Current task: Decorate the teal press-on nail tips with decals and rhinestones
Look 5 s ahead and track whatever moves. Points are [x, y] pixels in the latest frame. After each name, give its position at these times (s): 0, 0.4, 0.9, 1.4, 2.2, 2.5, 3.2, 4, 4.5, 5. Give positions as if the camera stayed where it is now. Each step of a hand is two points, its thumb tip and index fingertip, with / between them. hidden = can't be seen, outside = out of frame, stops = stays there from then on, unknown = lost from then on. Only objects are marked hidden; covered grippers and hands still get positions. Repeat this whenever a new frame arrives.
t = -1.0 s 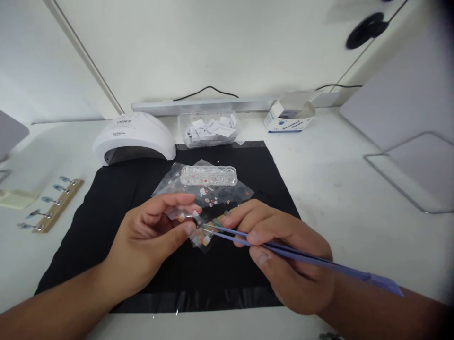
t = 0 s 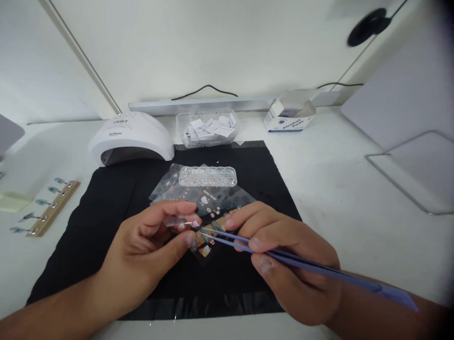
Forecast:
purple tweezers: [306, 264] [307, 275] [318, 275] [309, 270] [297, 270] [292, 267] [290, 256] [287, 244] [286, 247] [285, 248]
clear nail decal sheet: [214, 210] [215, 209] [214, 209] [213, 206] [212, 206] [211, 206] [208, 207] stops
left hand: [196, 233]/[197, 209] [193, 234]/[198, 212] [186, 232]/[195, 214] [187, 234]/[197, 214] [189, 231]/[196, 217] [188, 227]/[196, 214] [189, 232]/[202, 225] [191, 238]/[203, 231] [191, 235]/[202, 228] [192, 236]/[205, 232]
right hand: [254, 253]/[247, 260] [256, 265]/[249, 273] [261, 265]/[263, 275] [256, 260]/[252, 267] [247, 255]/[235, 265] [245, 252]/[233, 259] [249, 247]/[237, 254] [247, 245]/[237, 252] [247, 246]/[234, 250] [248, 247]/[233, 254]

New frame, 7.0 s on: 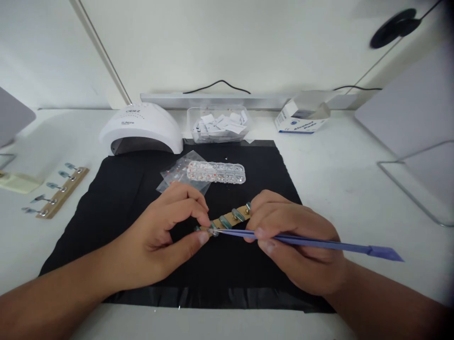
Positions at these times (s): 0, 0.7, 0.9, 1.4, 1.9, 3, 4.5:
purple tweezers: [309, 243] [307, 240] [303, 234] [307, 234] [315, 218] [302, 208] [288, 211]
small white nail decal: [214, 230] [211, 225] [211, 223] [213, 224] [224, 217] [223, 220] [217, 223]
left hand: [202, 228]/[210, 230] [200, 222]/[208, 226] [201, 223]/[207, 220] [203, 225]/[211, 219] [196, 232]/[211, 213] [206, 222]/[224, 211] [213, 223]/[221, 202]
right hand: [258, 238]/[257, 245] [262, 237]/[259, 238] [264, 233]/[263, 234] [269, 231]/[266, 232] [262, 217]/[263, 221] [263, 213]/[267, 214] [252, 217]/[253, 219]

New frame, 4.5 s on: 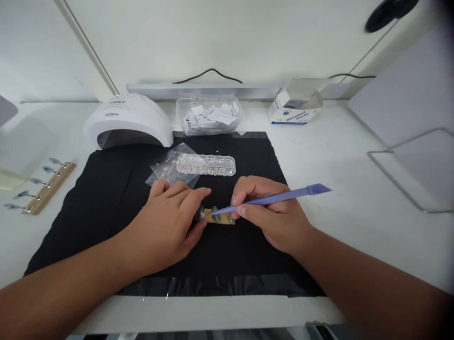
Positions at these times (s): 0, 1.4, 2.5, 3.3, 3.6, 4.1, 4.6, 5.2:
purple tweezers: [271, 199] [264, 197] [264, 195] [271, 185] stops
left hand: [201, 214]/[209, 194] [193, 216]/[205, 200] [196, 217]/[201, 216] [201, 216]/[212, 217] [200, 217]/[211, 217] [169, 180]/[169, 162] [176, 184]/[170, 154] [173, 176]/[162, 141]
right hand: [237, 207]/[237, 209] [235, 204]/[233, 206] [234, 204]/[232, 205] [243, 191]/[242, 190] [247, 187]/[248, 185] [250, 185]/[252, 184] [249, 186]/[250, 184] [249, 186]/[249, 186]

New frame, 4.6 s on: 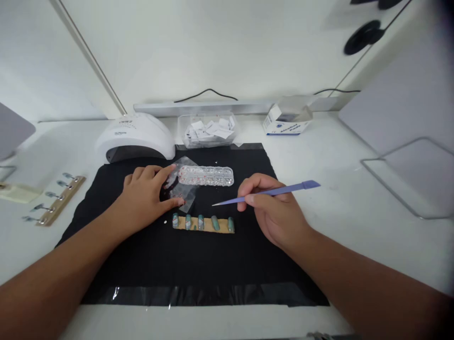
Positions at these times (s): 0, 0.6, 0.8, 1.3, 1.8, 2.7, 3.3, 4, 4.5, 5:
purple tweezers: [266, 194] [267, 195] [270, 196] [278, 197] [308, 229] [290, 224] [297, 212] [311, 220] [308, 219] [300, 237]
clear nail decal sheet: [180, 183] [179, 175] [177, 175] [167, 188] [194, 219] [201, 198] [216, 217] [207, 190] [216, 200] [217, 199]
left hand: [179, 195]/[173, 166] [176, 187]/[165, 155] [165, 174]/[163, 156] [157, 171]/[147, 172] [173, 198]/[168, 186] [182, 206]/[173, 174] [194, 233]/[196, 203] [190, 226]/[196, 204] [193, 239]/[198, 211] [195, 229]/[197, 222]
right hand: [245, 197]/[246, 196] [245, 197]/[244, 198] [247, 199]/[246, 199] [254, 201]/[255, 202] [281, 234]/[277, 234] [263, 223]/[261, 228] [266, 208]/[264, 211] [280, 213]/[276, 219] [276, 212]/[275, 217] [255, 232]/[253, 239]

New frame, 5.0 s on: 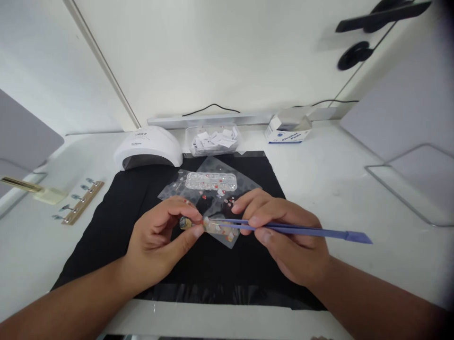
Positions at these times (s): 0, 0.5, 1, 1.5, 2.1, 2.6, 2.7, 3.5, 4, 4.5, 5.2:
purple tweezers: [289, 229] [291, 231] [291, 235] [291, 241] [283, 239] [278, 236] [278, 237] [278, 230] [277, 230] [286, 209] [274, 201]
clear nail decal sheet: [220, 198] [226, 197] [224, 195] [223, 195] [219, 196] [217, 196] [217, 196] [214, 194] [212, 195] [192, 185] [191, 185]
small white nail decal: hidden hidden hidden hidden hidden hidden hidden hidden [201, 219] [215, 214] [220, 224]
left hand: [201, 225]/[202, 217] [202, 225]/[207, 208] [202, 225]/[207, 206] [198, 223]/[206, 206] [198, 221]/[206, 209] [197, 218]/[206, 207] [197, 218]/[206, 207] [197, 221]/[206, 212] [199, 222]/[208, 207] [184, 197]/[181, 180] [194, 229]/[212, 212]
right hand: [253, 226]/[249, 230] [249, 225]/[246, 230] [247, 230]/[243, 233] [247, 236]/[241, 237] [242, 233]/[235, 236] [239, 229]/[232, 234] [238, 229]/[232, 233] [242, 227]/[234, 232] [242, 227]/[233, 228] [253, 209]/[252, 207] [251, 211]/[249, 209]

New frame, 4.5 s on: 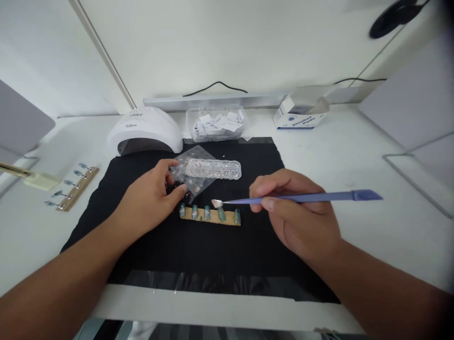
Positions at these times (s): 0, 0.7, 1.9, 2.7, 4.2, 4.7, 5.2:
purple tweezers: [302, 198] [285, 190] [266, 199] [267, 199] [256, 199] stops
wooden stand with teal nail tips: [210, 216] [213, 217] [207, 234] stops
small white nail decal: [217, 203] [222, 214] [219, 236] [219, 236] [215, 233] stops
left hand: [183, 184]/[180, 166] [194, 218]/[213, 201] [199, 232]/[215, 220] [211, 233]/[226, 222] [203, 237]/[211, 241] [202, 239]/[214, 242] [204, 237]/[209, 240]
right hand: [261, 198]/[261, 196] [258, 200]/[256, 198] [247, 212]/[246, 209] [249, 210]/[247, 207] [239, 210]/[238, 207] stops

